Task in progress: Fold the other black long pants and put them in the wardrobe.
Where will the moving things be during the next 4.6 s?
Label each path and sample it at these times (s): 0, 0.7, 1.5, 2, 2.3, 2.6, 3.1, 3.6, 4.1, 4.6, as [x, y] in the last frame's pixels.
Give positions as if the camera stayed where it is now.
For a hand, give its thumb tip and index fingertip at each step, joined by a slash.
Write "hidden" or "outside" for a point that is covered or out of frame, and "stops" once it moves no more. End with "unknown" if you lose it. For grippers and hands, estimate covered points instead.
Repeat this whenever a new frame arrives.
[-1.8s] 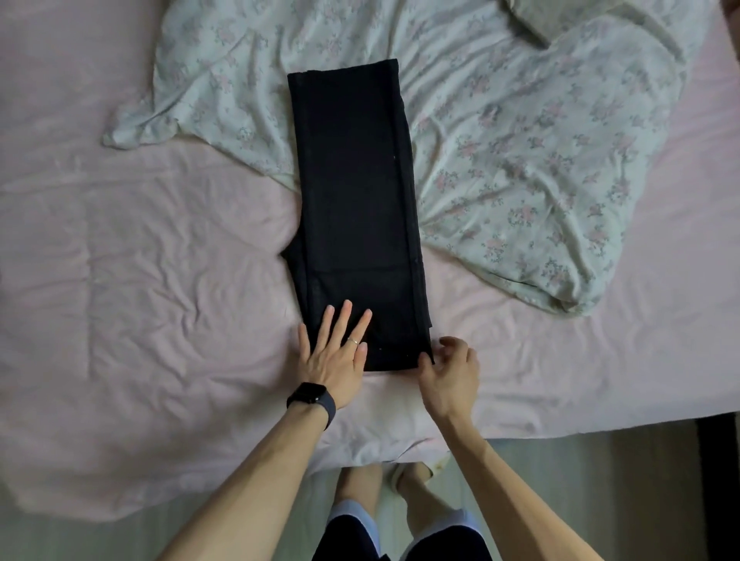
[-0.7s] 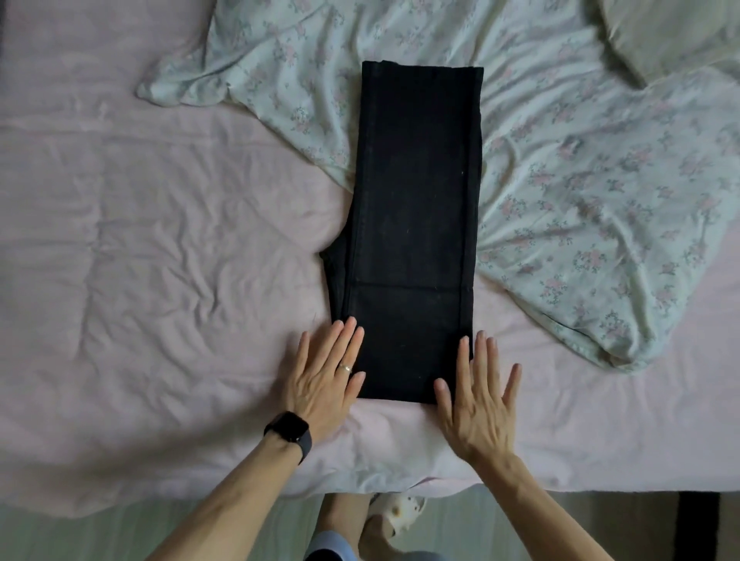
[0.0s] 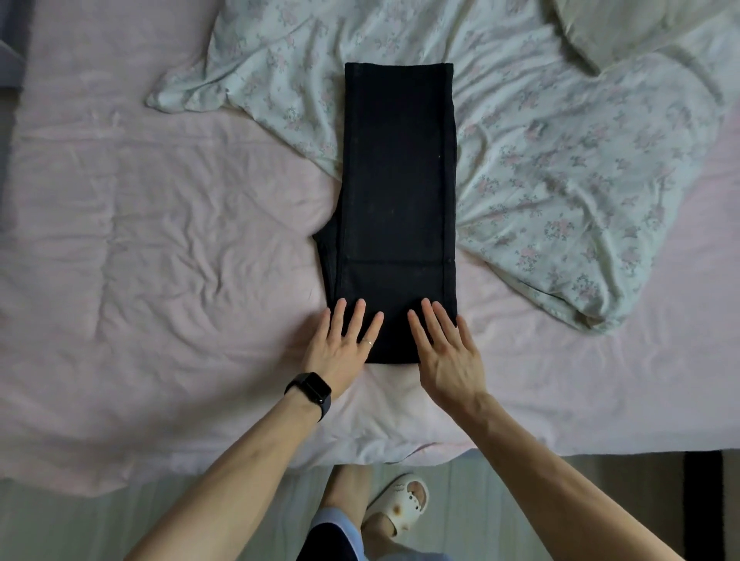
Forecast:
black long pants: [395, 214] [395, 214] [393, 314] [393, 290] [397, 286] [396, 284] [396, 284] [386, 288] [388, 291] [392, 295]
left hand: [355, 344]/[373, 306] [335, 389]/[363, 355] [353, 255]/[340, 249] [364, 205]/[356, 211] [370, 229]/[358, 203] [385, 277]/[385, 240] [376, 283]/[374, 244] [371, 323]/[317, 325] [386, 307]/[328, 324] [372, 314]/[324, 288]
right hand: [435, 353]/[421, 316] [453, 391]/[425, 349] [462, 264]/[469, 268] [452, 218]/[456, 234] [449, 222]/[470, 220] [414, 268]/[423, 235] [415, 265]/[426, 229] [385, 256]/[374, 200] [383, 266]/[367, 205] [410, 284]/[396, 227]

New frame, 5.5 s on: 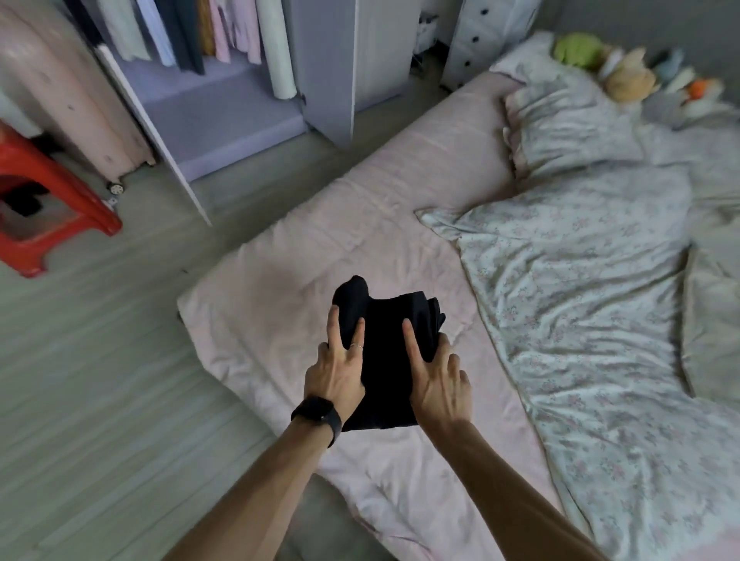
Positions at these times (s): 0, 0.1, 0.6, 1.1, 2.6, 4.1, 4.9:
black long pants: [387, 356] [329, 319] outside outside outside outside outside
left hand: [350, 367]/[360, 317] [290, 334]/[300, 279] outside outside outside outside outside
right hand: [423, 381]/[414, 326] [371, 348]/[362, 284] outside outside outside outside outside

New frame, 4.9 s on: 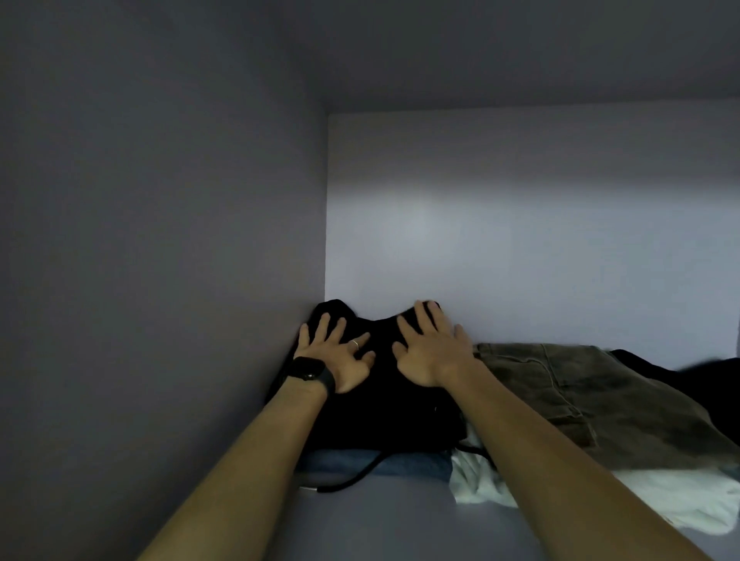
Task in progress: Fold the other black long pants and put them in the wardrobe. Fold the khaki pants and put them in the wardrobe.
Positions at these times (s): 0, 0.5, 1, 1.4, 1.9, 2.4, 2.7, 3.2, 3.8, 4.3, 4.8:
left hand: [371, 350]/[364, 326] [381, 349]/[370, 336] [381, 364]/[370, 343] [365, 365]/[356, 364] outside/[356, 547] unknown
right hand: [394, 341]/[400, 311] [400, 351]/[409, 336] [395, 367]/[404, 344] [404, 363]/[409, 363] outside/[447, 537] unknown

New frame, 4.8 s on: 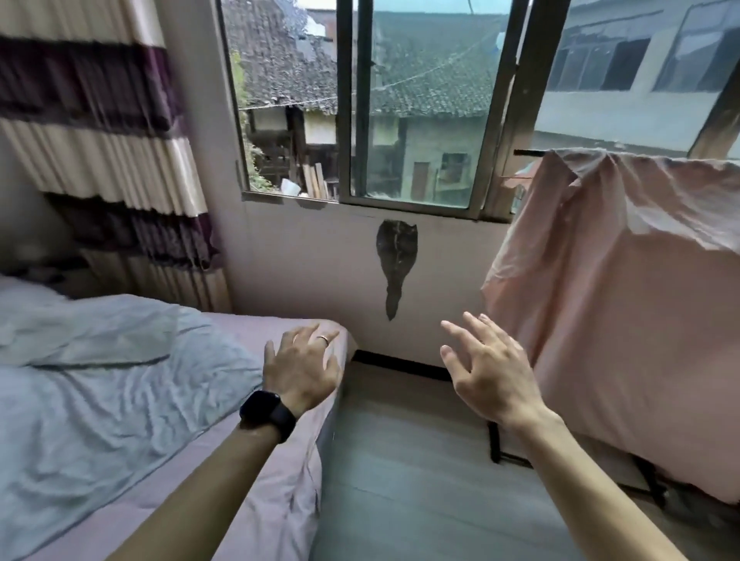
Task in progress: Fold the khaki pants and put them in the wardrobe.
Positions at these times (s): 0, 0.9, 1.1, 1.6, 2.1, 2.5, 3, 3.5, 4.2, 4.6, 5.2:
khaki cargo pants: [75, 330] [75, 330] [75, 330] [75, 330] [75, 330] [88, 335] [116, 311] [156, 311] [172, 359] [190, 359] [209, 345]
left hand: [331, 356]/[335, 328] [198, 300]/[182, 290] [179, 295]/[160, 288] [153, 316]/[134, 315] [164, 390]/[147, 392] [163, 393]/[150, 402] [162, 342]/[157, 343] [225, 357]/[222, 356] [223, 369]/[206, 383] [232, 374]/[220, 375] [245, 353]/[235, 365]
right hand: [445, 348]/[444, 319] [275, 263]/[264, 249] [251, 260]/[239, 247] [203, 278]/[191, 268] [176, 350]/[165, 337] [160, 344]/[160, 346] [206, 334]/[208, 337] [182, 333]/[193, 340] [231, 355]/[236, 355] [226, 359]/[230, 360] [264, 340]/[249, 345]

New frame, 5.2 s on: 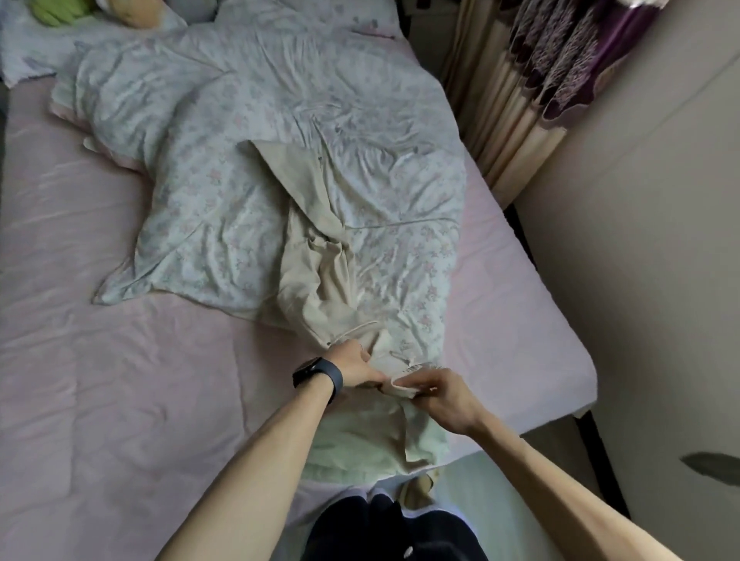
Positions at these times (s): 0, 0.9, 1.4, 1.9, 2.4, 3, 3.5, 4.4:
khaki cargo pants: [353, 330] [376, 374] [403, 389] [409, 318] [263, 303] [235, 231] [257, 255] [268, 298]
left hand: [388, 377]/[370, 367] [379, 280]/[359, 296] [377, 285]/[369, 297] unknown
right hand: [421, 404]/[394, 388] [407, 414]/[451, 369] [493, 389]/[506, 395] outside unknown

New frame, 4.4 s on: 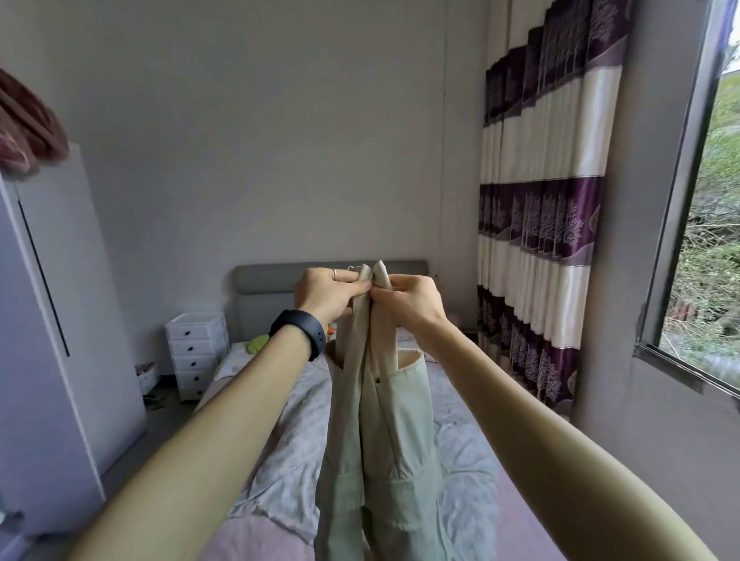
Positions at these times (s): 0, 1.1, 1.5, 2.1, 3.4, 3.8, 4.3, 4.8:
khaki cargo pants: [379, 434] [330, 410] [337, 494] hidden [325, 523] [340, 490] [339, 464] [339, 464]
left hand: [375, 283]/[364, 279] [297, 257]/[301, 242] [288, 187]/[273, 192] [241, 74]/[203, 23] [317, 409]/[314, 404] [326, 407]/[325, 402] [322, 409]/[321, 400] outside
right hand: [372, 289]/[367, 286] [382, 255]/[388, 270] [410, 190]/[420, 221] [530, 99]/[518, 98] [374, 431]/[367, 407] [371, 424]/[363, 408] [353, 401]/[351, 395] outside

